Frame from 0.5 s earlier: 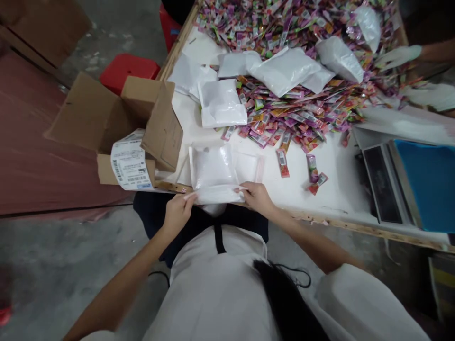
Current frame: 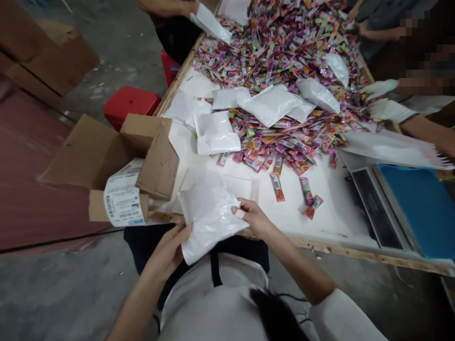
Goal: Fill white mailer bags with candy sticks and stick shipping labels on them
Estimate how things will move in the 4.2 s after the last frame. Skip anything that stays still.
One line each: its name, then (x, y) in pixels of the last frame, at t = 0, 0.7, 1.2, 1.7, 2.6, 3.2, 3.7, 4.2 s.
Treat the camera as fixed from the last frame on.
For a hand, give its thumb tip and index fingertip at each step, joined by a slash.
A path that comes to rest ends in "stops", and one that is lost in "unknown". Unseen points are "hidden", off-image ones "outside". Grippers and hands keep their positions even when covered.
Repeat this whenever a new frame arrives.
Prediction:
white bubble mailer bag: (210, 216) (193, 121) (188, 132) stops
bunch of colorful candy sticks: hidden hidden hidden (299, 175) (289, 188) (292, 201) (303, 189) (303, 201)
bunch of colorful candy sticks: hidden hidden hidden (239, 143) (256, 169) (249, 178) (273, 178) (259, 161)
left hand: (196, 227)/(195, 225) (227, 146)/(226, 133) (243, 162)/(245, 161) (252, 145)/(242, 141) (269, 171)/(256, 169) (260, 169)/(252, 175) (273, 183)/(269, 180) (261, 165)/(257, 156)
right hand: (231, 210)/(231, 212) (265, 157)/(262, 155) (264, 168)/(256, 165) (288, 173)/(294, 176) (285, 184)/(288, 185) (289, 189)/(286, 197) (304, 185)/(305, 184) (311, 209)/(307, 205)

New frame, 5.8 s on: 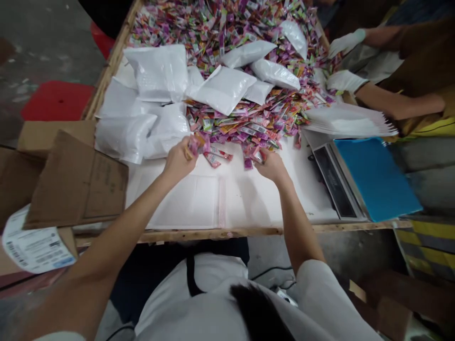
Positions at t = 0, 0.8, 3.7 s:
bunch of colorful candy sticks: (252, 154) (256, 154) (274, 166)
bunch of colorful candy sticks: (198, 145) (213, 154) (194, 155)
left hand: (196, 155)/(197, 147) (202, 157)/(209, 148) (205, 168)/(198, 163)
right hand: (253, 163)/(253, 153) (249, 157)/(255, 152) (281, 168)/(272, 159)

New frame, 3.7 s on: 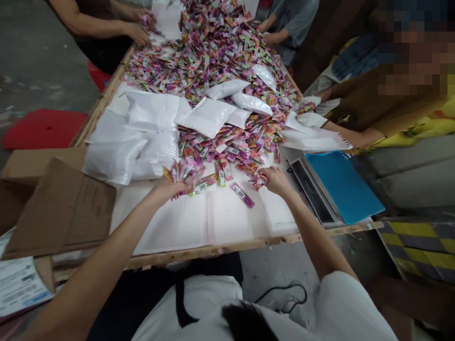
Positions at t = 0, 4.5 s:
bunch of colorful candy sticks: (259, 179) (196, 206)
bunch of colorful candy sticks: (183, 173) (168, 204)
left hand: (193, 185)/(186, 180) (190, 210)/(182, 200)
right hand: (265, 180)/(257, 173) (193, 217)/(199, 206)

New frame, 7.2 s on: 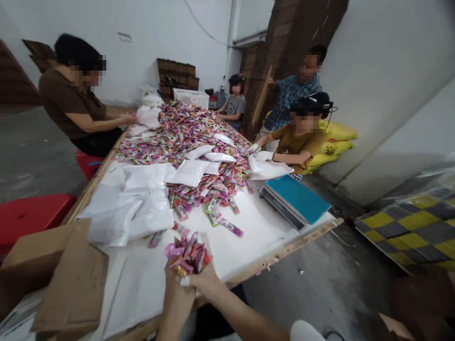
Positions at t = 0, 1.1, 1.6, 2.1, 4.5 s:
white bubble mailer bag: (142, 287) (142, 287) (152, 271) (149, 267) (145, 265)
bunch of colorful candy sticks: (188, 256) (237, 241) (218, 253) (202, 263) (200, 260)
left hand: (193, 270)/(188, 255) (206, 270)/(201, 258) (193, 265)/(196, 258) (184, 260)/(186, 259) (184, 265)/(194, 255)
right hand: (174, 285)/(180, 259) (232, 246)/(227, 244) unknown

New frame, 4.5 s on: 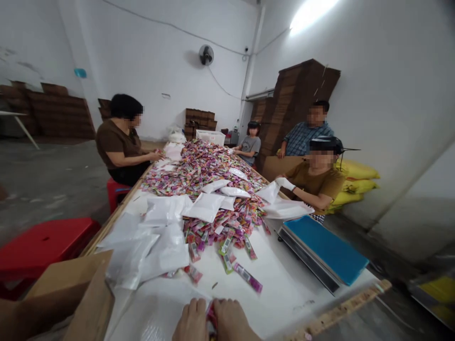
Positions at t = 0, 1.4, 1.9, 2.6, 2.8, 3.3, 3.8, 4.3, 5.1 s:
white bubble mailer bag: (162, 313) (162, 303) stops
left hand: (195, 321)/(206, 309) (205, 333)/(220, 310) (202, 336)/(218, 312) (202, 334)/(217, 310) (203, 333)/(218, 310) stops
right hand: (218, 332)/(215, 311) (216, 330)/(215, 321) (217, 330)/(218, 317) (219, 327)/(218, 316) (218, 324)/(217, 317) (218, 319)/(218, 314) stops

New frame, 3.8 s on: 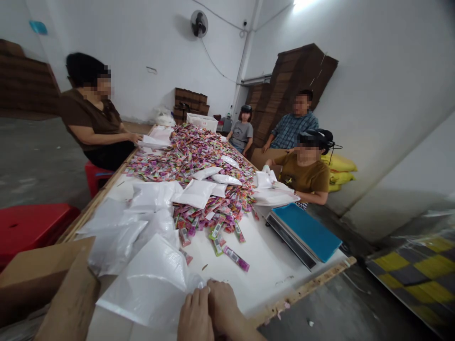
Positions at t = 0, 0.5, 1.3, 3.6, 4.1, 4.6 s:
white bubble mailer bag: (149, 285) (149, 285) (149, 285) hidden hidden (160, 283)
left hand: (194, 313)/(209, 291) (195, 312)/(209, 290) (194, 311)/(209, 290) (250, 305)/(252, 275) (255, 315)/(250, 280) (270, 328)/(263, 287)

